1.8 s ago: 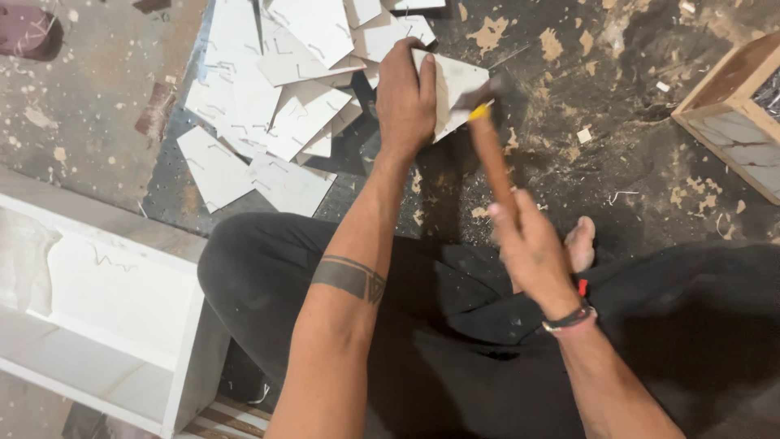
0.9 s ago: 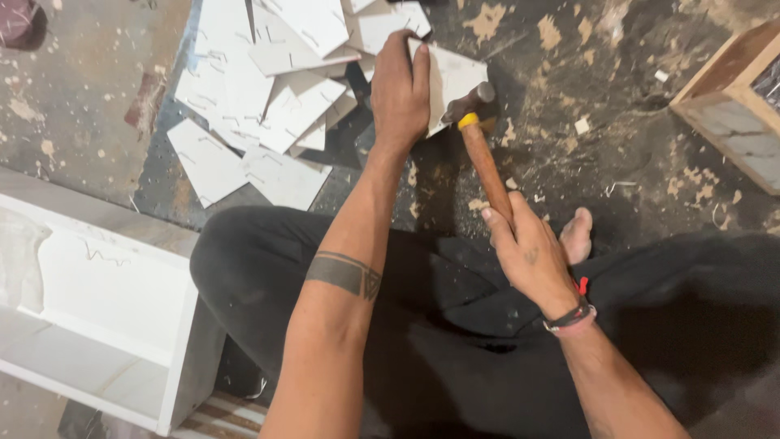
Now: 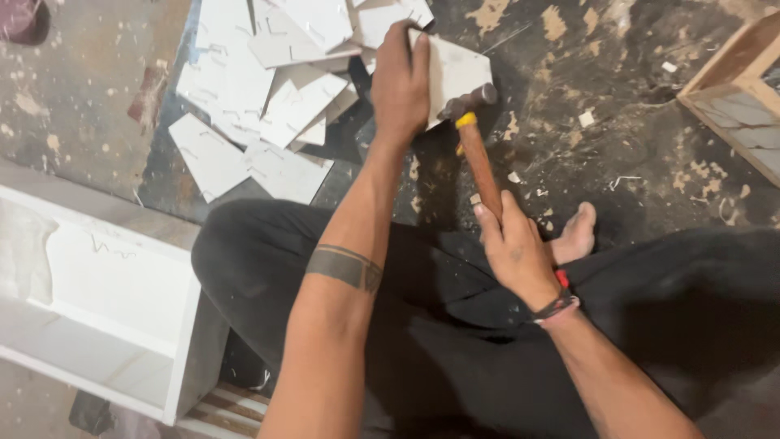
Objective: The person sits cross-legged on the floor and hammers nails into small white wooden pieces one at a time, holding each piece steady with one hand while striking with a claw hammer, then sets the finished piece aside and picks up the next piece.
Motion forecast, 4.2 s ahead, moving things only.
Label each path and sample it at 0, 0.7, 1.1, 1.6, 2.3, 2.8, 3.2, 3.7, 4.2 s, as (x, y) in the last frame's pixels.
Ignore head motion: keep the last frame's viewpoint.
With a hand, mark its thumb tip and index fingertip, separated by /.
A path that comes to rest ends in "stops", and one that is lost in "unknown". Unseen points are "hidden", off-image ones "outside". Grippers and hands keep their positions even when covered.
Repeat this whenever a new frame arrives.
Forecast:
wooden-handled hammer: (484, 179) (531, 160) (525, 162) (495, 175) (539, 179) (494, 178) (564, 183) (530, 165) (521, 168)
nailed white tapered wooden box: (451, 76) (459, 75) (467, 70) (472, 65) (477, 68) (474, 66) (473, 67) (469, 72) (482, 90)
left hand: (421, 39)/(411, 24) (464, 111)/(445, 86) (458, 110)/(446, 68) (445, 80)/(460, 76) (453, 121)/(452, 101) (453, 118)/(451, 99) (450, 122)/(449, 103) (466, 125)/(451, 97) (460, 118)/(460, 100)
right hand: (510, 196)/(496, 201) (521, 177)/(511, 193) (515, 181)/(506, 192) (485, 209)/(486, 210) (502, 203)/(507, 199) (502, 201)/(502, 196) (515, 203)/(512, 206) (516, 189)/(510, 195) (511, 188)/(504, 198)

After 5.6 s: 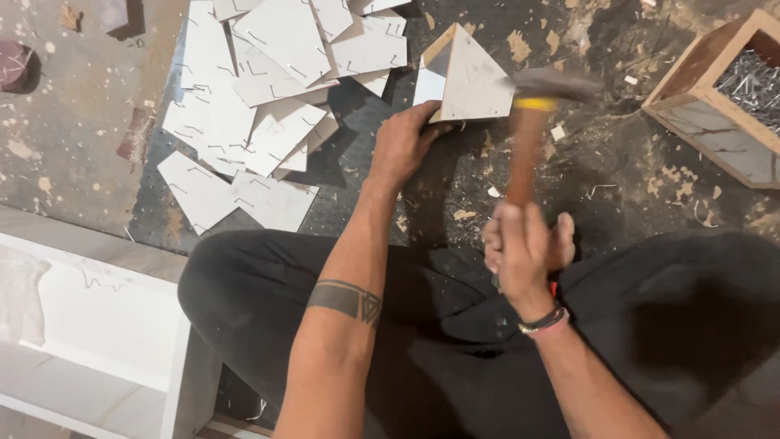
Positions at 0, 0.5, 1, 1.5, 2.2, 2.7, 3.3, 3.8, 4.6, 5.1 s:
wooden-handled hammer: (522, 177) (560, 188) (506, 190) (474, 190) (499, 189) (525, 180) (513, 163) stops
nailed white tapered wooden box: (466, 78) (465, 79) (462, 78) (460, 78) (454, 80) (466, 93) (467, 108) (525, 105) (583, 146) (608, 188)
left hand: (447, 126)/(442, 105) (445, 127)/(439, 107) (446, 126)/(439, 104) (445, 125)/(437, 107) (446, 131)/(436, 98) (435, 125)/(435, 111) (410, 113)/(416, 106) (435, 125)/(465, 101) (451, 167)/(471, 130) (435, 157)/(452, 126)
right hand: (509, 208)/(499, 218) (524, 216)/(505, 217) (482, 212)/(473, 223) (484, 210)/(475, 226) (501, 202)/(488, 222) (561, 213)/(504, 207) (474, 172)/(539, 112) (501, 169)/(564, 117) (522, 209)/(592, 160) (532, 239)/(599, 189)

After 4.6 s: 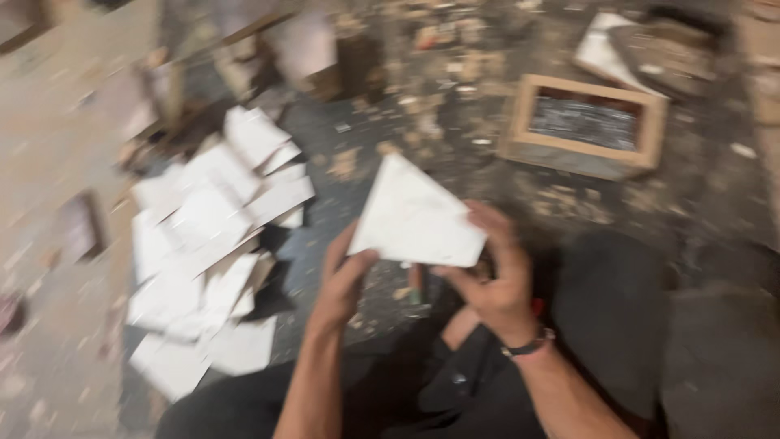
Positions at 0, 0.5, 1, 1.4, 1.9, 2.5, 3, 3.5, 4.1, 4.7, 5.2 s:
wooden-handled hammer: (417, 276) (417, 276) (417, 276) (417, 276) (417, 276) (417, 276) (417, 276) (424, 223) (424, 200) stops
nailed white tapered wooden box: (417, 219) (429, 240) (689, 161) (660, 171) (673, 185) (712, 162) (641, 190) stops
brown marbled wooden piece: (305, 43) (305, 43) (305, 43) (305, 43) (305, 43) (305, 43) (305, 43) (305, 43) (316, 39) (356, 208) (359, 210)
left hand: (370, 258)/(381, 221) (357, 254)/(367, 223) (623, 207)/(604, 145) (681, 283)/(686, 239) (633, 282)/(644, 272) (537, 287)/(540, 273) (596, 341)/(630, 298) (353, 223)/(346, 204) (354, 209)/(350, 207) (315, 207)/(308, 189) (290, 220)/(290, 210)
right hand: (432, 271)/(461, 215) (444, 294)/(476, 234) (680, 177)/(740, 156) (688, 149)/(718, 149) (669, 167)/(703, 153) (658, 139)/(686, 121) (436, 208)/(438, 182) (431, 211)/(444, 178) (351, 59)/(359, 63) (408, 211)/(408, 196) (402, 225)/(404, 201)

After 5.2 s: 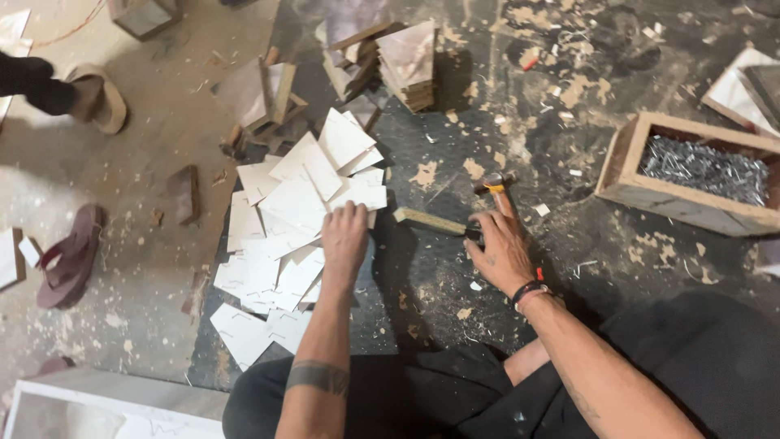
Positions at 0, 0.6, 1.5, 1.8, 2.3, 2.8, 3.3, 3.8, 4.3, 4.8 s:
brown marbled wooden piece: (433, 223) (429, 224) (456, 230) (419, 219) (427, 233) (427, 233) (449, 247) (406, 220) (431, 237) (439, 247)
white trapezoid panel with nails: (360, 193) (321, 188) (410, 243) (430, 260) (458, 203) (461, 193) (473, 189) (472, 190) (457, 204) (438, 208)
white trapezoid panel with nails: hidden (326, 230) (385, 281) (363, 241) stops
left hand: (360, 219)/(361, 209) (298, 210)/(296, 211) (386, 222)/(390, 207) (425, 236)/(430, 232) (411, 221)/(407, 189) (403, 211)/(390, 211) (424, 254)/(426, 231) (401, 232)/(391, 220) (419, 249)/(409, 229) (423, 239)/(409, 214)
right hand: (468, 243)/(475, 219) (447, 235)/(453, 214) (464, 230)/(460, 209) (474, 242)/(458, 226) (495, 223)/(490, 229) (493, 221)/(487, 224) (499, 220)/(492, 223) (502, 218)/(495, 222) (490, 228)/(485, 236) (475, 217)/(472, 221)

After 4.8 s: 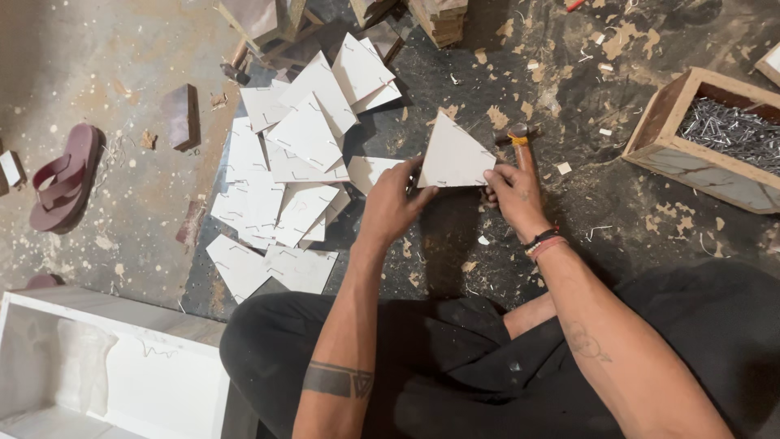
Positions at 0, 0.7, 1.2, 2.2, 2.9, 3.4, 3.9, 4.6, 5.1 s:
right hand: (486, 174)/(482, 178) (484, 181)/(483, 175) (483, 189)/(486, 171) (477, 200)/(484, 179) stops

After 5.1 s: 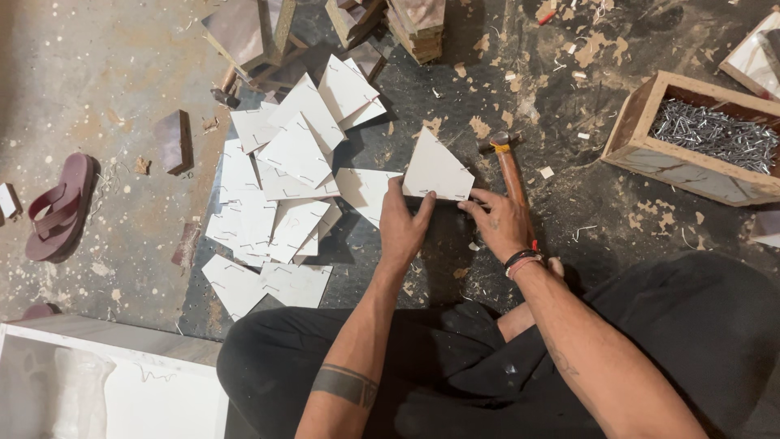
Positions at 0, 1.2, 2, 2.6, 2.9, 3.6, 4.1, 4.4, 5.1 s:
wooden-handled hammer: (517, 193) (517, 193) (517, 193) (517, 193) (517, 193) (506, 213) (502, 244) (497, 236) (472, 246)
brown marbled wooden piece: (441, 204) (441, 205) (437, 196) (438, 195) (438, 196) (440, 189) stops
white trapezoid panel with nails: (435, 169) (432, 170) (425, 162) (425, 162) (425, 163) (426, 157) stops
left hand: (432, 192)/(408, 180) (431, 192)/(406, 179) (424, 184)/(401, 174) (428, 185)/(401, 174) (427, 184)/(400, 174) (428, 178)/(400, 168) (432, 173)/(402, 164) (434, 173)/(401, 163) (425, 173)/(398, 165)
right hand: (461, 205)/(469, 194) (462, 202)/(463, 191) (457, 192)/(458, 181) (459, 191)/(460, 181) (459, 193)/(460, 183) (495, 219)/(509, 206) (486, 269)/(493, 259) (503, 252)/(494, 248) (475, 256)/(474, 261)

